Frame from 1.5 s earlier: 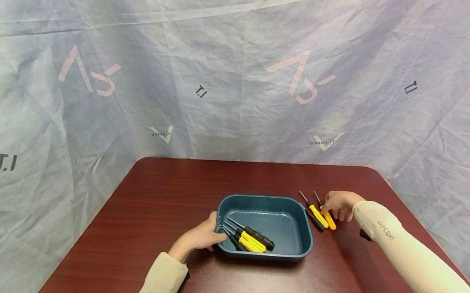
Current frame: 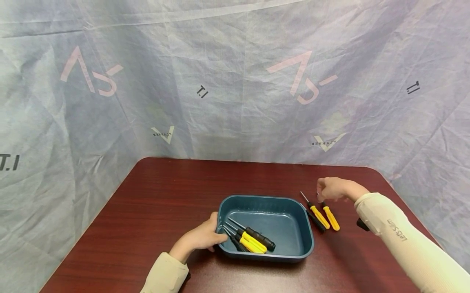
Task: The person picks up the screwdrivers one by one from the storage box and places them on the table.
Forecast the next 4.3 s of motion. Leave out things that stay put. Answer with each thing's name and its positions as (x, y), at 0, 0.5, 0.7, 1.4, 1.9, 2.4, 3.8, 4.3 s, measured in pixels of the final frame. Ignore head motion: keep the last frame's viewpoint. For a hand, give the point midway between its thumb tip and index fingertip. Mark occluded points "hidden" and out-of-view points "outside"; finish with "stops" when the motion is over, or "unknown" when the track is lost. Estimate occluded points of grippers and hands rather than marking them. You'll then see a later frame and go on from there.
right hand: (320, 199) (311, 194) (306, 193) (289, 194) (280, 197) (270, 202) (253, 230) (250, 233)

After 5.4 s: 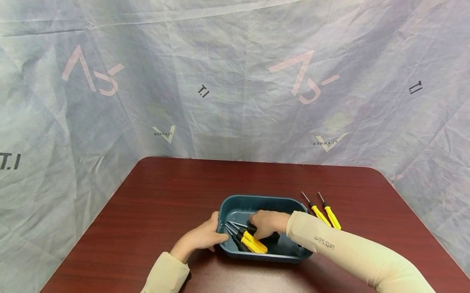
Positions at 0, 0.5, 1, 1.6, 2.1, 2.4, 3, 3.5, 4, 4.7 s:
black-handled screwdriver: (254, 230) (255, 224) (256, 216) (258, 210) (261, 206) (265, 203) (274, 198) (283, 195) (292, 193) (304, 191)
right hand: (253, 233) (252, 225) (255, 219) (257, 211) (261, 207) (266, 204) (277, 199) (285, 196) (293, 194) (305, 193)

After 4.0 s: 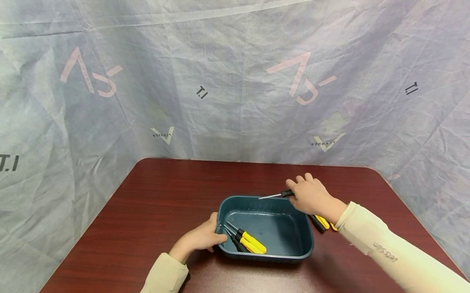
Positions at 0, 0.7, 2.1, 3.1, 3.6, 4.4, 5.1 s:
black-handled screwdriver: (290, 193) (302, 191) (333, 189) (338, 196) (340, 204) (339, 208) (338, 210)
right hand: (292, 194) (303, 193) (334, 193) (339, 203) (341, 212) (337, 211) (336, 209)

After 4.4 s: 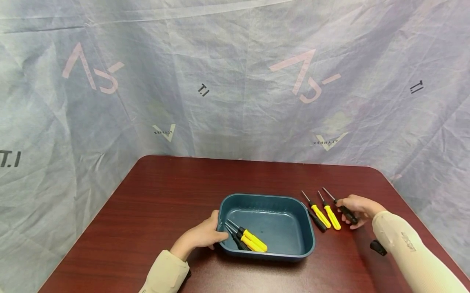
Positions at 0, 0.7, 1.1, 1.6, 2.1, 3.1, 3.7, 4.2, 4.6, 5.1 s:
right hand: (339, 211) (338, 209) (337, 211) (339, 212) (340, 212) (339, 200) (330, 195) (318, 191) (305, 191) (295, 192)

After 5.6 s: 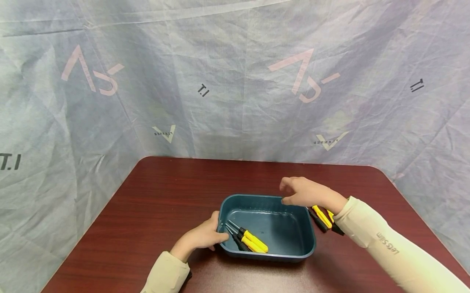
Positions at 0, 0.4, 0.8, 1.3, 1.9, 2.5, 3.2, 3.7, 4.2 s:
right hand: (283, 198) (275, 204) (267, 213) (260, 221) (253, 226) (249, 234) stops

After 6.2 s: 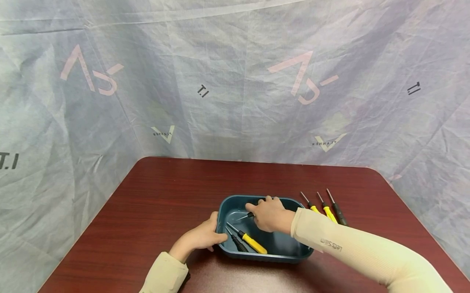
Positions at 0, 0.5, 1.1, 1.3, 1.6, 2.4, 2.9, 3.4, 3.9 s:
yellow-handled screwdriver: (255, 214) (258, 211) (264, 204) (268, 202) (273, 199) (285, 194) (293, 191) (303, 187) (313, 187)
right hand: (252, 217) (257, 213) (263, 206) (266, 203) (272, 201) (283, 196) (291, 194) (301, 190) (312, 189)

